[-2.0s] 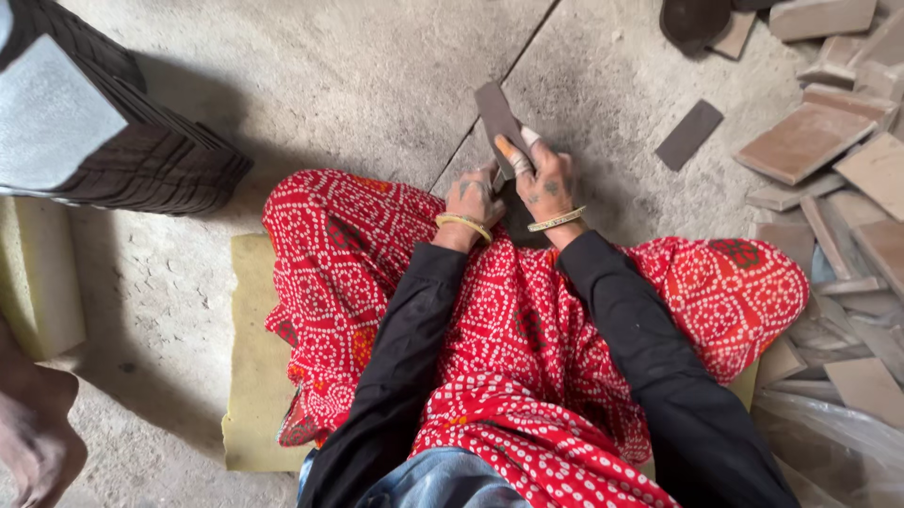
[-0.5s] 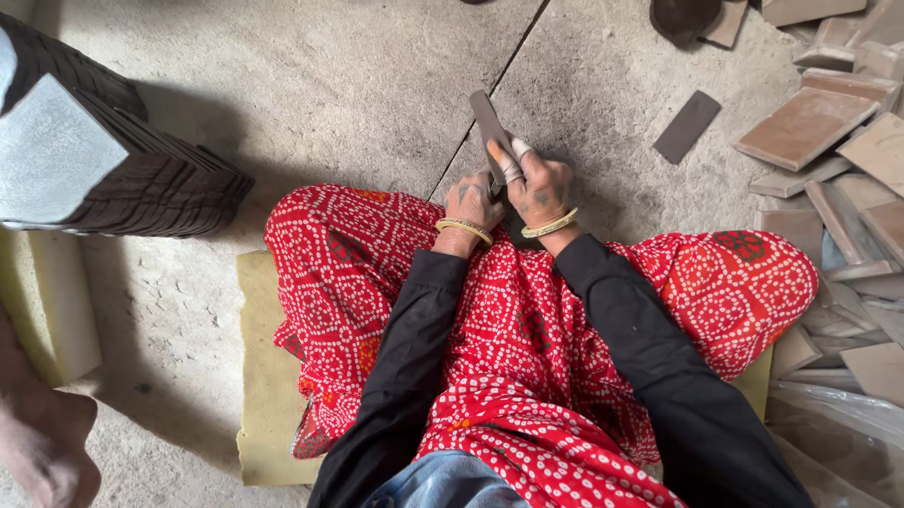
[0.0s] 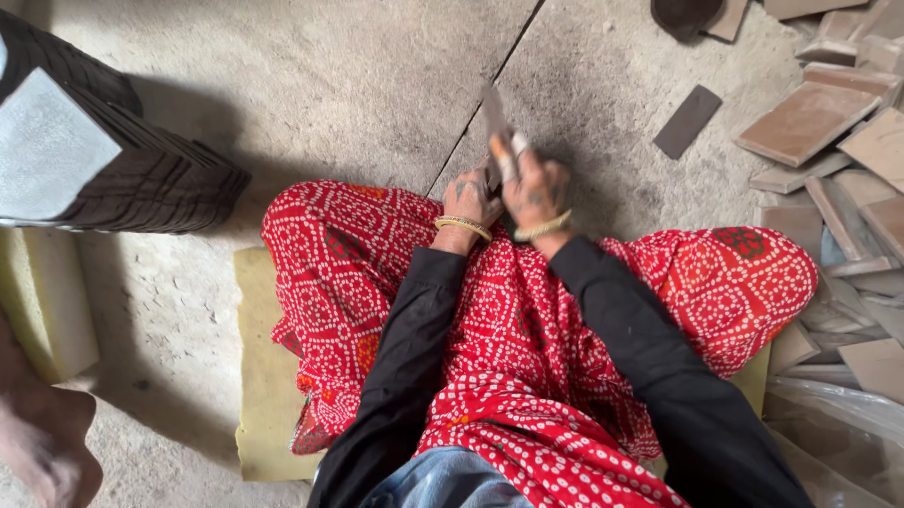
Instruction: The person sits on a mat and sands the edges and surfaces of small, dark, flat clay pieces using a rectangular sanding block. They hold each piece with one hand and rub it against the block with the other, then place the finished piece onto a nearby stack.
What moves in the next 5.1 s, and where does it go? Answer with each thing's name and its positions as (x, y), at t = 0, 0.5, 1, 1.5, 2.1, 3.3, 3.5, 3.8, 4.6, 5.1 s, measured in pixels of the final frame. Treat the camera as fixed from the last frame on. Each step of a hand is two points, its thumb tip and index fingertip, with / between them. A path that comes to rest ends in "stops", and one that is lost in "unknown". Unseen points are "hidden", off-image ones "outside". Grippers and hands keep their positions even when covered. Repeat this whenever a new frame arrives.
dark rectangular sanding block: (499, 127) (519, 114) (503, 142) (502, 135) (506, 141) (509, 132) (509, 141) (543, 137) (522, 141) (521, 128)
small bunch of dark flat clay pieces: (492, 182) (494, 170) (488, 167) (488, 165) (490, 168) (493, 173) (494, 170) (510, 170) (507, 169) (509, 190)
left hand: (497, 196)/(487, 171) (496, 194)/(493, 152) (493, 185)/(491, 156) (494, 187)/(478, 162) (490, 188)/(487, 159) (498, 194)/(485, 168) (498, 194)/(487, 167) (504, 192)/(490, 164) (507, 193)/(492, 166) (508, 215)/(504, 176)
right hand: (499, 150)/(510, 140) (517, 136)/(521, 123) (514, 148)/(518, 133) (510, 148)/(515, 130) (508, 152)/(513, 149) (510, 152)/(514, 147) (513, 151)/(520, 142) (539, 147)/(543, 144) (528, 147)/(536, 139) (516, 145)/(528, 150)

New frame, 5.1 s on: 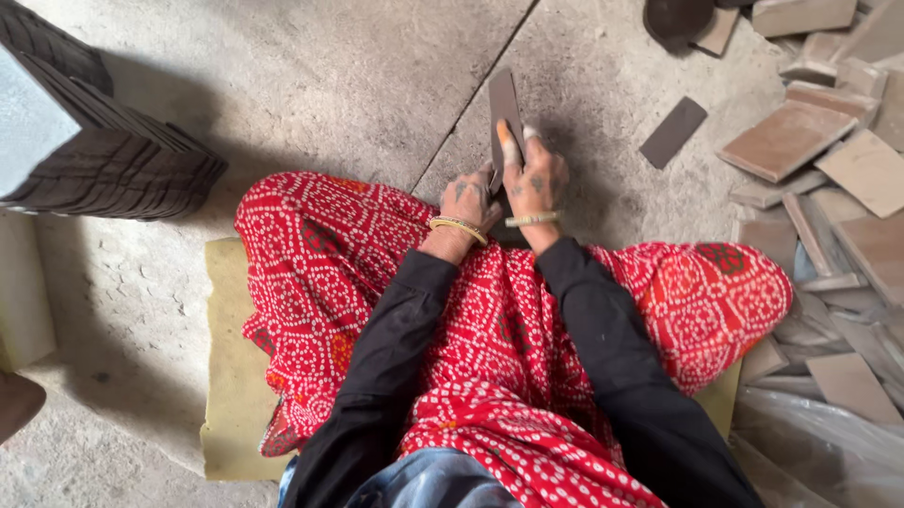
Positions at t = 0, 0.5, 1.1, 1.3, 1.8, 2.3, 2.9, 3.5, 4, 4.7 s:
dark rectangular sanding block: (506, 119) (480, 131) (535, 109) (507, 117) (497, 111) (493, 121) (494, 145) (505, 152) (491, 134) (486, 136)
small bunch of dark flat clay pieces: (493, 182) (484, 199) (491, 168) (487, 174) (496, 187) (491, 190) (485, 176) (491, 189) stops
left hand: (491, 208)/(488, 168) (493, 202)/(483, 181) (494, 191)/(487, 156) (493, 201)/(485, 150) (488, 216)/(479, 162) (488, 208)/(484, 166) (489, 191)/(485, 158) (493, 202)/(489, 159) (486, 198)/(483, 157) (489, 198)/(486, 172)
right hand: (500, 137)/(512, 142) (495, 141)/(503, 139) (539, 131)/(535, 126) (516, 143)/(519, 139) (502, 129)/(506, 130) (502, 134)/(504, 135) (525, 177)/(517, 164) (499, 148)/(516, 123) (496, 122)/(501, 104) (490, 122)/(496, 109)

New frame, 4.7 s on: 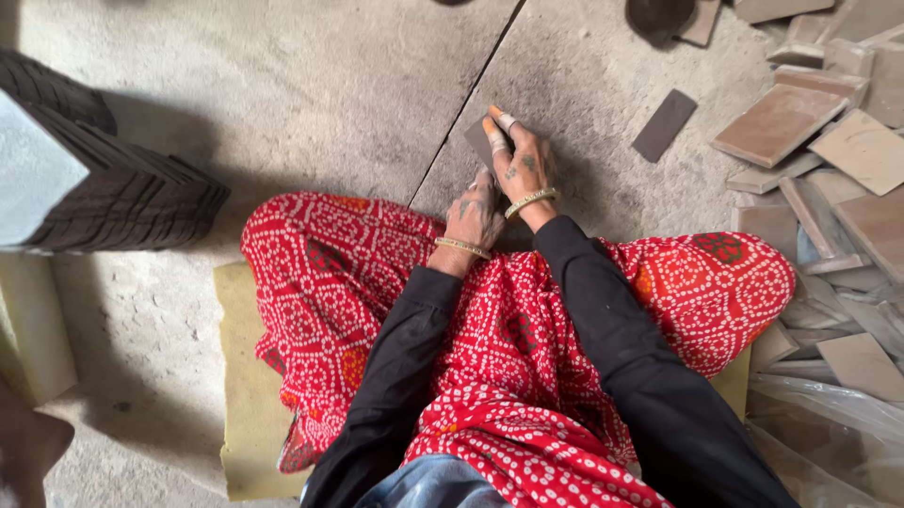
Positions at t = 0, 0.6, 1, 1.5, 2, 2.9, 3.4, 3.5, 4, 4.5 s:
dark rectangular sanding block: (487, 144) (488, 131) (486, 129) (482, 131) (492, 134) (475, 150) (470, 156) (482, 138) (498, 139) (517, 131)
small bunch of dark flat clay pieces: (494, 190) (491, 179) (491, 179) (490, 177) (496, 178) (482, 189) (481, 198) (488, 189) (488, 189) (489, 171)
left hand: (493, 205)/(489, 180) (487, 204)/(482, 165) (482, 209)/(479, 165) (482, 208)/(481, 162) (491, 206)/(487, 155) (489, 212)/(483, 158) (489, 207)/(496, 177) (490, 213)/(490, 162) (490, 217)/(495, 156) (486, 207)/(492, 143)
right hand: (491, 130)/(496, 117) (489, 108)/(493, 102) (492, 115)/(495, 102) (492, 117)/(496, 111) (497, 114)/(499, 115) (479, 131)/(489, 128) (477, 136)/(488, 123) (486, 119)/(496, 107) (501, 128)/(512, 105) (518, 129)/(525, 118)

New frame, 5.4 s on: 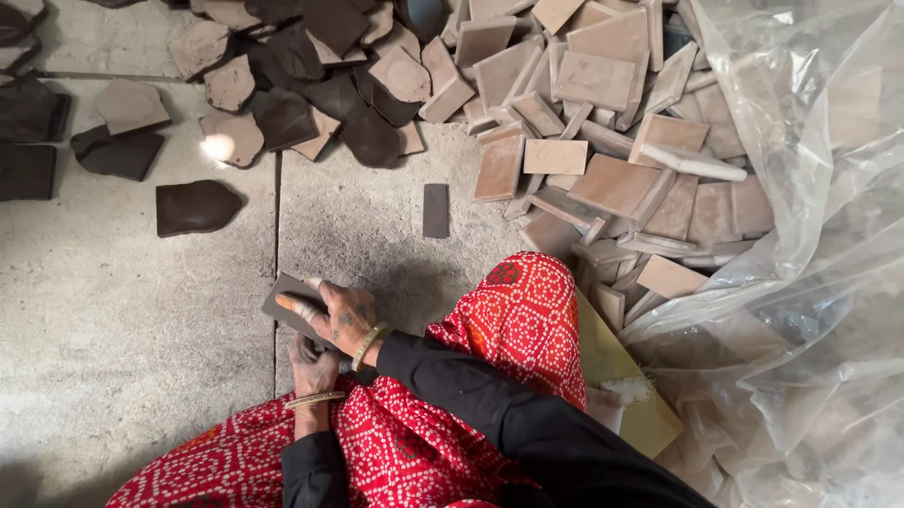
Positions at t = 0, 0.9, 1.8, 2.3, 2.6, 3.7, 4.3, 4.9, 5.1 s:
dark rectangular sanding block: (297, 308) (322, 277) (340, 273) (348, 291) (343, 294) (348, 293) (336, 293) (336, 273) (321, 264)
small bunch of dark flat clay pieces: (315, 346) (345, 317) (336, 316) (343, 315) (344, 314) stops
left hand: (335, 346)/(325, 315) (356, 340)/(337, 293) (347, 349)/(335, 291) (348, 339)/(352, 288) (352, 340)/(359, 294) (353, 339)/(353, 291) (358, 336)/(353, 288) (359, 332)/(344, 282) (360, 326)/(332, 284)
right hand: (290, 303)/(307, 277) (321, 269)/(331, 268) (333, 254)/(343, 256) (332, 291)/(343, 268) (334, 295)/(344, 274) (344, 298)/(335, 271) (334, 301)/(328, 271) (328, 278)/(339, 253) (318, 275)/(332, 252)

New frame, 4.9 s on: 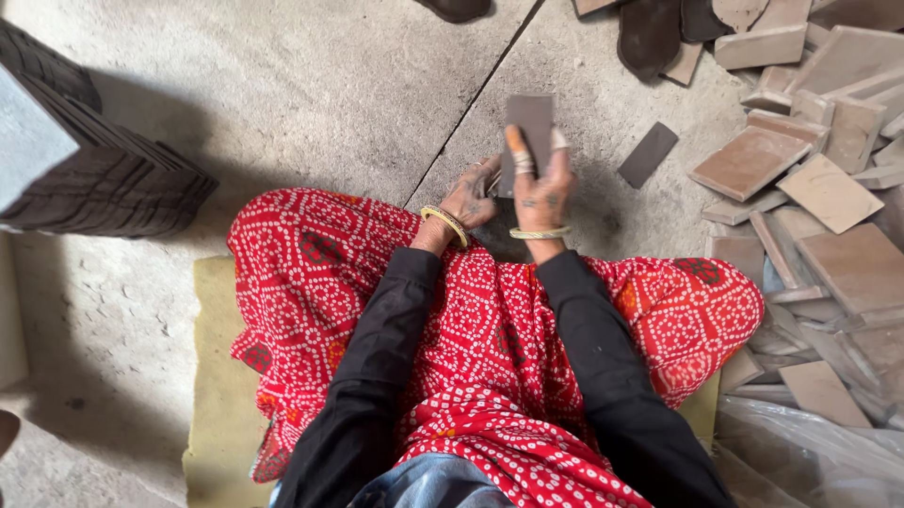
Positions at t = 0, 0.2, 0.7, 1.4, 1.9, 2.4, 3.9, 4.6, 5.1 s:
dark rectangular sanding block: (527, 140) (517, 121) (507, 118) (563, 114) (560, 131) (531, 143) (531, 140) (532, 126) (537, 130)
left hand: (490, 205)/(509, 153) (491, 200)/(496, 146) (488, 202)/(494, 163) (480, 209)/(501, 155) (480, 211)/(498, 157) (487, 205)/(492, 146) stops
right hand: (518, 139)/(542, 123) (507, 130)/(533, 118) (507, 131)/(524, 114) (544, 142)/(567, 121) (530, 159)/(545, 151) (505, 167)/(524, 159) (508, 159)/(514, 156) (508, 156)/(514, 161) (509, 149)/(520, 149)

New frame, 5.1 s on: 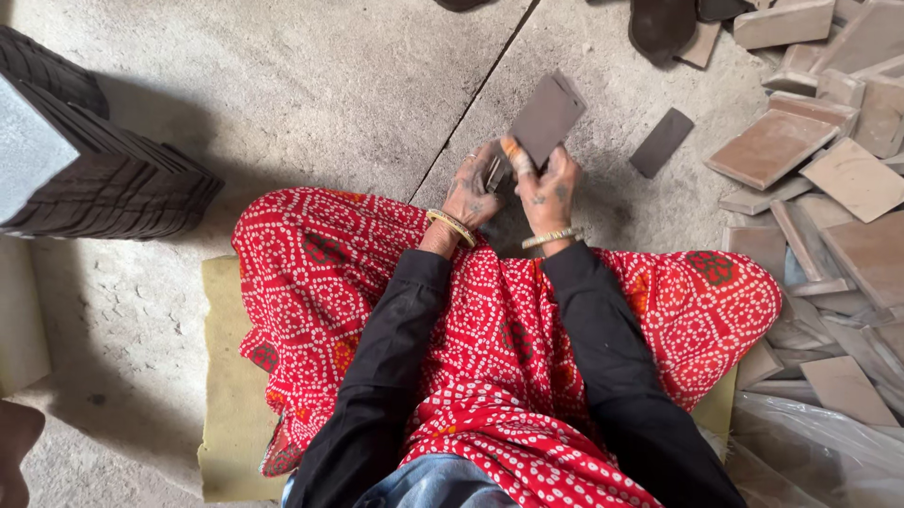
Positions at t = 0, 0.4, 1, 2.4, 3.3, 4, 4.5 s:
dark rectangular sanding block: (544, 121) (545, 110) (539, 111) (506, 121) (508, 130) (505, 125) (491, 127)
small bunch of dark flat clay pieces: (496, 171) (499, 167) (493, 163) (477, 180) (476, 184) (471, 186) (464, 175)
left hand: (500, 195)/(501, 141) (497, 194)/(498, 143) (498, 189)/(498, 140) (473, 204)/(473, 156) (471, 214)/(470, 166) (468, 207)/(474, 165) (470, 196)/(462, 167)
right hand: (515, 141)/(527, 141) (517, 151)/(521, 149) (508, 135)/(511, 139) (483, 135)/(478, 136) (481, 155)/(480, 167) (493, 161)/(505, 153) (478, 156)/(489, 177)

